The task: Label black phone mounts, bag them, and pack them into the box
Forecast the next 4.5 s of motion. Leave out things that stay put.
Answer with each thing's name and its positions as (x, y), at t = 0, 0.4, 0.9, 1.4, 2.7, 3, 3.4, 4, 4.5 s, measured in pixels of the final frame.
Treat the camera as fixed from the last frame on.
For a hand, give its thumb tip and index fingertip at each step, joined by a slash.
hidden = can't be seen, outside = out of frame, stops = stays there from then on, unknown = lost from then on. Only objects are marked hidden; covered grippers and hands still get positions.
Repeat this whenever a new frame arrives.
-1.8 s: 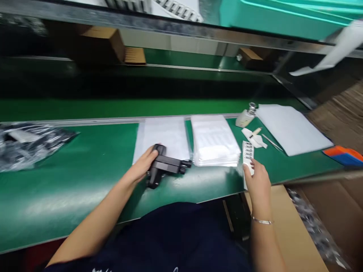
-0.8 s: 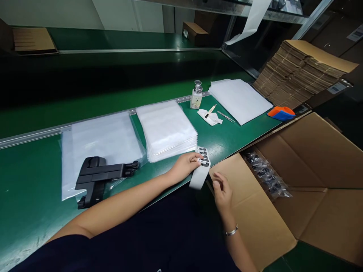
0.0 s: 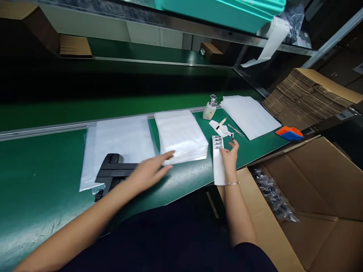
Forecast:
black phone mount: (116, 172) (132, 174) (130, 178) (130, 178) (129, 178) (129, 178) (126, 178) (132, 176) (131, 177)
small black-and-white label: (231, 136) (170, 157) (134, 177) (133, 177) (134, 177) (133, 176) (133, 177) (129, 176) (130, 177)
left hand: (168, 165)/(171, 151) (114, 168)/(119, 156) (121, 172)/(123, 159) (121, 172)/(123, 159) (121, 172)/(123, 159) (121, 172)/(123, 159) (118, 178)/(126, 168) (116, 193)/(131, 186) (122, 194)/(133, 183)
right hand: (220, 149)/(231, 141) (174, 152)/(174, 157) (138, 169)/(143, 176) (137, 169)/(141, 176) (136, 169)/(140, 176) (136, 169)/(140, 176) (134, 170)/(139, 176) (147, 172)/(143, 162) (148, 173)/(144, 162)

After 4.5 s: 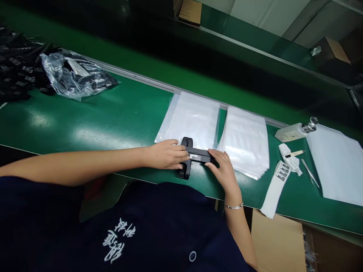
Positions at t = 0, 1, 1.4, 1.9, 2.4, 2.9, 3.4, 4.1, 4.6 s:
black phone mount: (193, 156) (222, 167) (216, 167) (213, 167) (220, 164) (245, 182) (220, 182) (212, 154) (191, 153)
small black-and-white label: (194, 157) hidden hidden (218, 156) (227, 157) hidden hidden hidden hidden
clear plastic bag: (194, 122) (190, 129) (187, 137) (186, 137) (188, 130) (189, 131) (192, 130) (194, 136) (208, 173)
left hand: (185, 168)/(192, 163) (187, 175)/(191, 162) (178, 183)/(186, 173) (175, 171)/(184, 167) (172, 150)/(177, 150) (186, 154)/(181, 156) (190, 156)/(193, 158) (194, 155)/(202, 149) (208, 186)/(228, 175)
right hand: (205, 162)/(206, 150) (239, 170)/(249, 160) (235, 170)/(245, 159) (232, 171)/(244, 159) (238, 171)/(250, 158) (254, 172)/(247, 158) (233, 175)/(226, 157) (215, 167)/(220, 160) (197, 172)/(193, 161)

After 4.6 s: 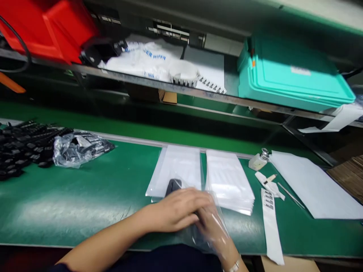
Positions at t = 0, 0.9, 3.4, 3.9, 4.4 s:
black phone mount: (180, 193) outside hidden hidden hidden
black phone mount: hidden hidden (84, 191) (56, 183) (176, 178)
clear plastic bag: (201, 215) (255, 266) hidden hidden hidden
left hand: (199, 222)/(213, 206) outside/(270, 240) (227, 239)/(232, 233) (60, 185)/(42, 184) (179, 186)/(182, 177)
right hand: (189, 213)/(183, 202) outside/(247, 268) unknown

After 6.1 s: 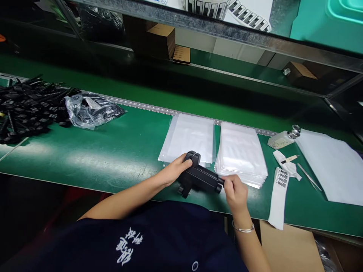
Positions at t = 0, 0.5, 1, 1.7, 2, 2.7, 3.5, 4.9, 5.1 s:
black phone mount: (199, 176) (205, 172) (197, 179) (199, 173) (201, 176) (204, 170) (206, 167) (209, 177) (208, 177)
left hand: (194, 163)/(196, 158) (192, 181)/(199, 176) (188, 174)/(191, 161) (190, 180)/(188, 161) (189, 187)/(187, 162) (191, 158)/(195, 155) (195, 156)/(197, 152) (207, 161)/(210, 152) (204, 162)/(209, 151)
right hand: (226, 178)/(222, 180) (233, 175)/(230, 170) (226, 191)/(225, 178) (226, 179)/(221, 173) (229, 180)/(223, 174) (231, 169)/(225, 170) (235, 168)/(226, 166) (207, 186)/(211, 171) unknown

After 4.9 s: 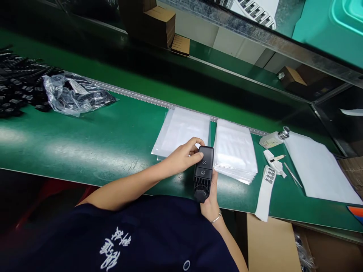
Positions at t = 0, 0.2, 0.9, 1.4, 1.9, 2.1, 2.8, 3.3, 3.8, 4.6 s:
black phone mount: (204, 172) (203, 172) (200, 164) (184, 170) (180, 159) (186, 159) (186, 159) (186, 159) (186, 159) (191, 170)
white label backing strip: (265, 193) (265, 193) (265, 193) (265, 193) (265, 193) (268, 198) (251, 216) (240, 211) (252, 202) (271, 194)
small black-and-white label: hidden hidden hidden hidden hidden hidden (261, 195) (260, 205) (304, 188) (195, 172)
left hand: (203, 156)/(206, 147) (201, 157)/(206, 146) (182, 150)/(193, 157) (189, 149)/(199, 154) (186, 146)/(182, 138) (214, 168)/(211, 163) (269, 201)/(263, 188) (263, 208)/(259, 205) (250, 200)/(257, 187) (186, 163)/(192, 155)

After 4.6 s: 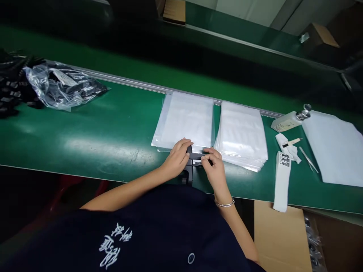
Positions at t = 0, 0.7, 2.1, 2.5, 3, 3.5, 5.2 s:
black phone mount: (193, 161) (191, 160) (192, 160) (199, 164) (216, 164) (209, 159) (204, 161)
small black-and-white label: (197, 162) (194, 162) (194, 162) (199, 169) (220, 156) (208, 159) hidden
left hand: (187, 153)/(193, 145) (187, 153)/(194, 145) (184, 173)/(191, 167) (180, 142)/(185, 135) (181, 147)/(185, 140) (176, 148)/(178, 149) (182, 149)/(181, 152)
right hand: (202, 158)/(202, 163) (199, 157)/(200, 163) (206, 167)/(206, 153) (212, 175)/(214, 162) (234, 168)/(248, 154) (223, 172)/(241, 159) (220, 160)/(217, 156)

